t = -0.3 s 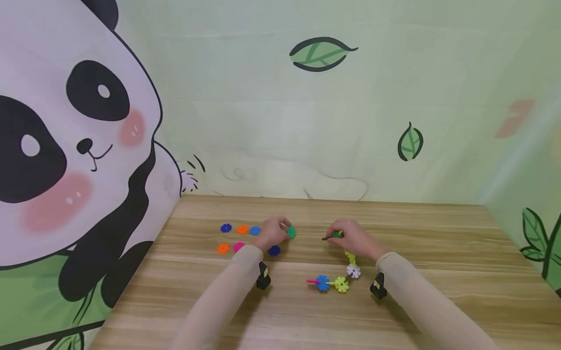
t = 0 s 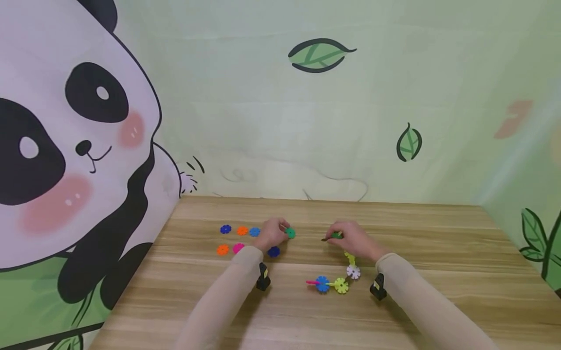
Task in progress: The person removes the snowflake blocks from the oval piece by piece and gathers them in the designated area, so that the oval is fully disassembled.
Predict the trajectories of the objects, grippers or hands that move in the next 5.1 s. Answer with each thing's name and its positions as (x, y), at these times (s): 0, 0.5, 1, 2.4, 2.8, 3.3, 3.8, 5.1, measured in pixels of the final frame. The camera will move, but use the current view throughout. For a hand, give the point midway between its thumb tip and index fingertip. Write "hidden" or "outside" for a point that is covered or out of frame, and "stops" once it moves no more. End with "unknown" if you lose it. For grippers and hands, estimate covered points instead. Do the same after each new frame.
left hand: (286, 228) (284, 224) (292, 228) (316, 235) stops

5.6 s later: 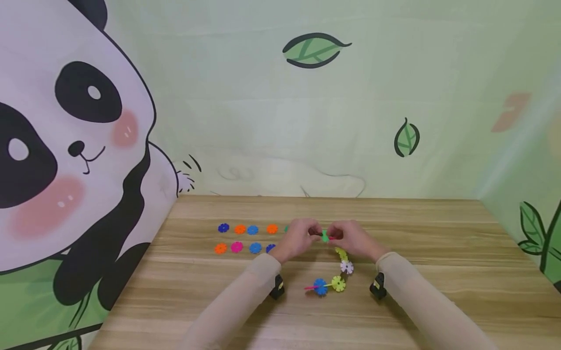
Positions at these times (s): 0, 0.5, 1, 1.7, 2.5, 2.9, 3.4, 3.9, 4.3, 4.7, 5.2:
brown snowflake block: (318, 234) (316, 232) (299, 231) (287, 245) (289, 250) stops
left hand: (315, 232) (313, 229) (299, 228) (287, 240) (287, 244) (290, 239) (308, 229) (315, 233) stops

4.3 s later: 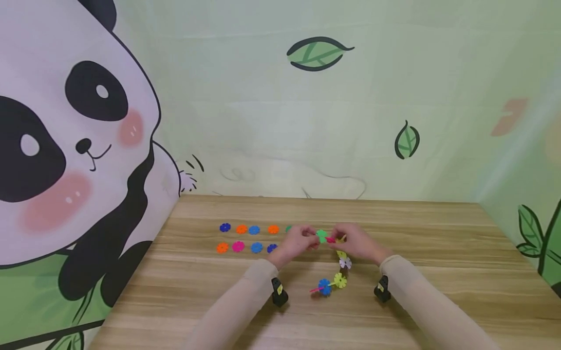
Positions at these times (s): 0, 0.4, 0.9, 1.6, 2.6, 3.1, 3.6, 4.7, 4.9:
light green snowflake block: (322, 236) (320, 236) (318, 237) (315, 238) (297, 221) (304, 236) stops
left hand: (313, 232) (313, 232) (314, 233) (310, 233) (293, 217) (299, 230) (300, 231) (301, 229) (306, 231)

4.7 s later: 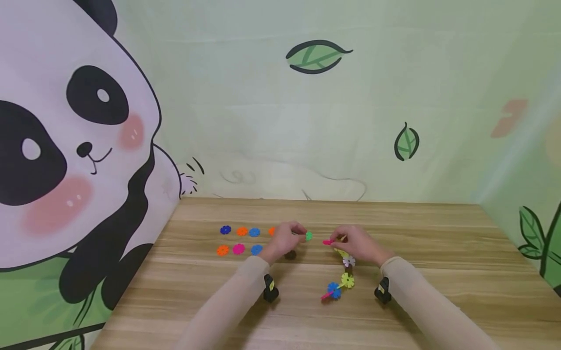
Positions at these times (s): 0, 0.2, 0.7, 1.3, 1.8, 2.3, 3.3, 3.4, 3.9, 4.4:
pink snowflake block: (328, 242) (327, 241) (324, 242) (323, 242) (321, 240) (320, 241) (319, 239) (319, 239) (302, 228) (298, 239)
yellow snowflake block: (337, 250) (337, 249) (335, 249) (331, 243) stops
left hand: (301, 231) (307, 233) (317, 238) (317, 238) (315, 238) (317, 238) (317, 238) (317, 238) (301, 224) (297, 235)

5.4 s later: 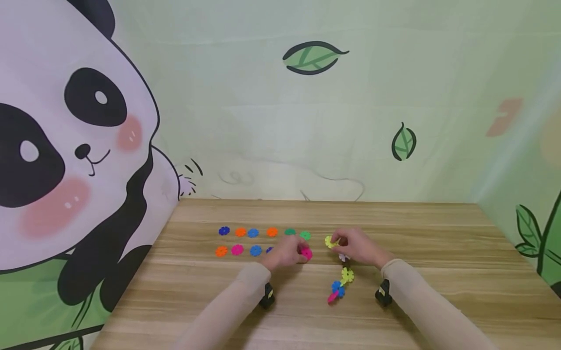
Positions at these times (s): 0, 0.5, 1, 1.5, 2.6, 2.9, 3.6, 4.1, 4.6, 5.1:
yellow snowflake block: (330, 242) (330, 242) (330, 241) (329, 241) (326, 242) (324, 244) (321, 250) (320, 250) (320, 248) (314, 240)
multicolored snowflake block chain: (347, 276) (347, 276) (347, 275) (346, 276) (344, 273) (351, 268) (351, 266) (355, 265) (358, 264) (361, 264)
left hand: (304, 248) (302, 245) (309, 243) (317, 243) (316, 240) (315, 243) (316, 245) (317, 242) (316, 240) (309, 230)

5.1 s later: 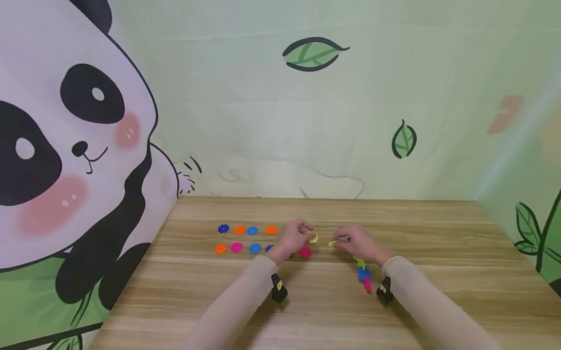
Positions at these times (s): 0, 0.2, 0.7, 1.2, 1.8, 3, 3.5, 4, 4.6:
left hand: (309, 228) (308, 229) (310, 236) (310, 232) (308, 232) (319, 242) stops

